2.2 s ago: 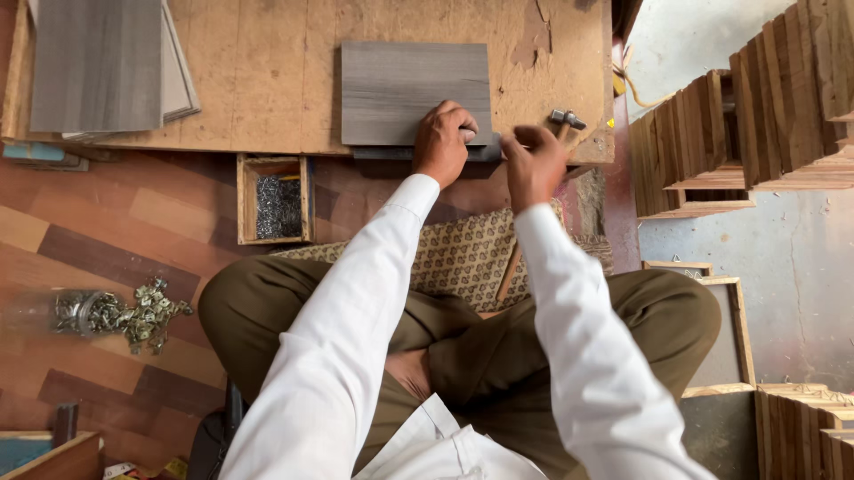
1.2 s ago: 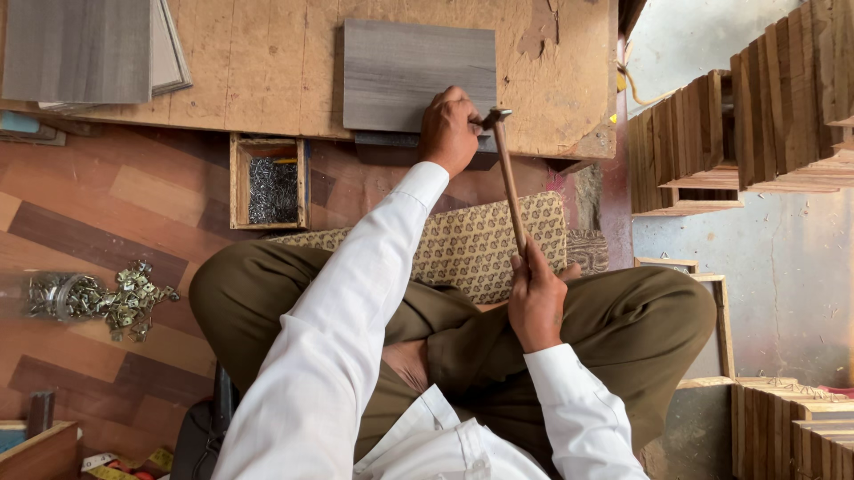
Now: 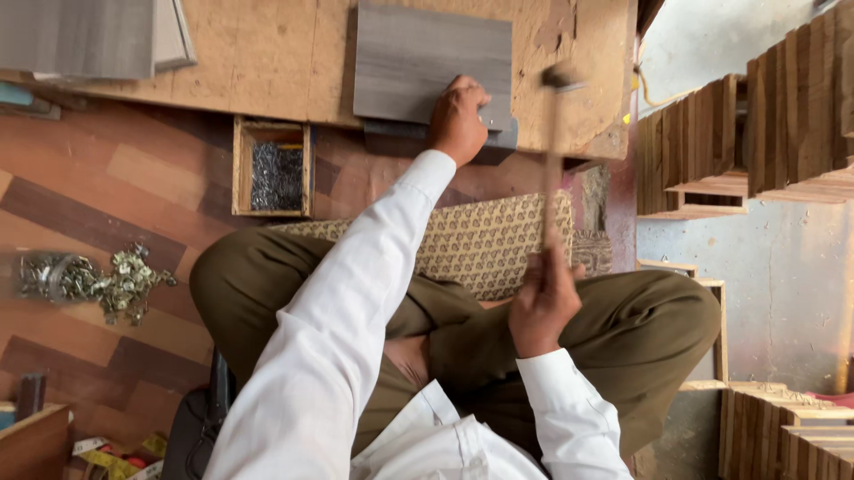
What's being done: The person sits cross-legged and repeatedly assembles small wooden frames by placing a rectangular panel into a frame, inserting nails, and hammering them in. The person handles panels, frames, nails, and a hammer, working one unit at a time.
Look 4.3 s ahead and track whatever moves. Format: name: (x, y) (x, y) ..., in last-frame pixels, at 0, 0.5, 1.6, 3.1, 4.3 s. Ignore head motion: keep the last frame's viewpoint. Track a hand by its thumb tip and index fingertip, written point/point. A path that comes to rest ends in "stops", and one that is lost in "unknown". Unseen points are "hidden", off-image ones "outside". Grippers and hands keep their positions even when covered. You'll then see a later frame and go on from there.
wooden-handled hammer: (552, 167) (518, 179) (464, 170) (456, 167) (462, 173)
wooden frame with grey panel: (432, 67) (433, 65) (455, 66) stops
small nail: hidden hidden hidden (298, 127) (403, 109)
left hand: (473, 111)/(485, 100) (468, 124)/(475, 107) (279, 182)/(287, 181) (294, 130)/(300, 123) (407, 115)/(406, 111)
right hand: (531, 257)/(544, 230) (525, 250)/(535, 232) (478, 239)/(484, 218) stops

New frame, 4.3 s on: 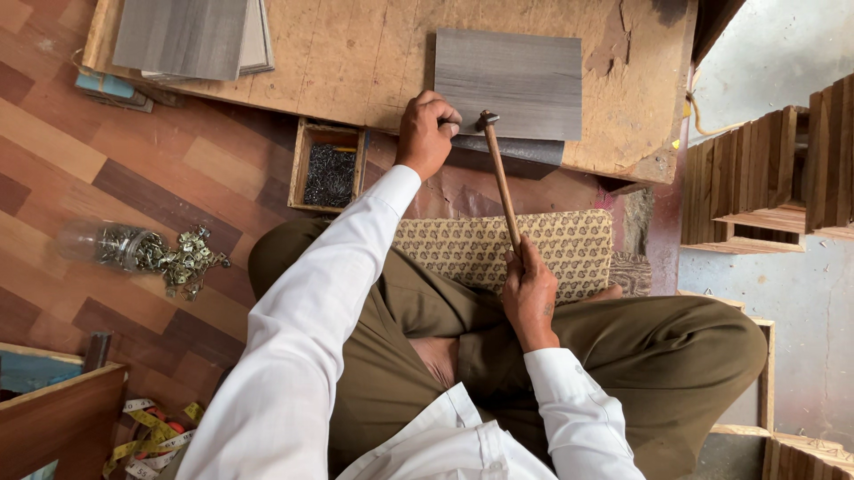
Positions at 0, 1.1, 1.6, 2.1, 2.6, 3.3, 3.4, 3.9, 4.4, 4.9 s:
wooden-handled hammer: (503, 187) (528, 160) (489, 176) (494, 181) (587, 175) (597, 186) (598, 186) (587, 208) stops
wooden frame with grey panel: (508, 84) (509, 83) (509, 83) (506, 82) (508, 81) (470, 76) stops
left hand: (455, 128)/(454, 124) (440, 128)/(449, 107) (439, 127)/(449, 103) (441, 124)/(449, 101) (448, 102)/(438, 92) (486, 139)/(492, 153) (497, 153)/(500, 166) (325, 227)/(318, 215) (230, 295)/(223, 283) (241, 261)/(238, 252)
right hand: (512, 253)/(522, 235) (530, 250)/(539, 228) (513, 249)/(519, 229) (519, 245)/(527, 228) (576, 236)/(567, 231) (568, 237)/(566, 231) (571, 236)/(582, 229) (514, 247)/(516, 234) stops

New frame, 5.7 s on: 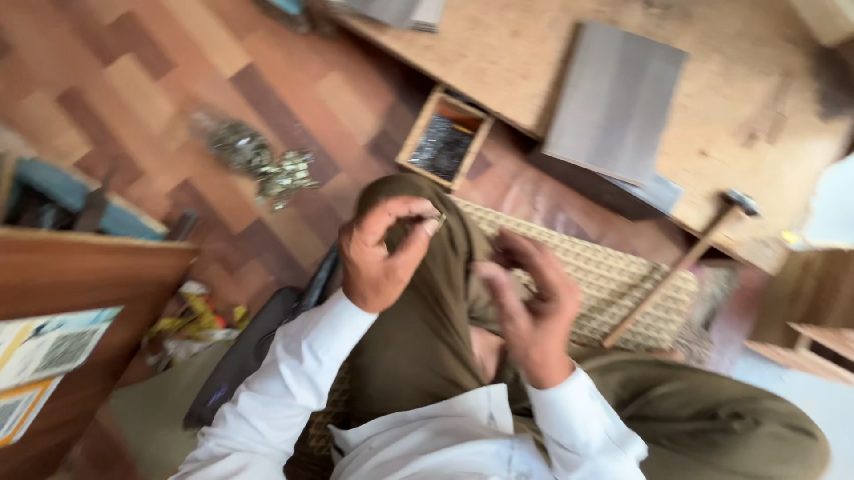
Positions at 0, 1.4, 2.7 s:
small metal frame hanger: (435, 221) (525, 288) (565, 255)
left hand: (426, 222)/(421, 207) (521, 281)/(527, 279) (566, 242)/(566, 250)
right hand: (488, 271)/(506, 244) (533, 291)/(523, 296) (575, 259)/(577, 248)

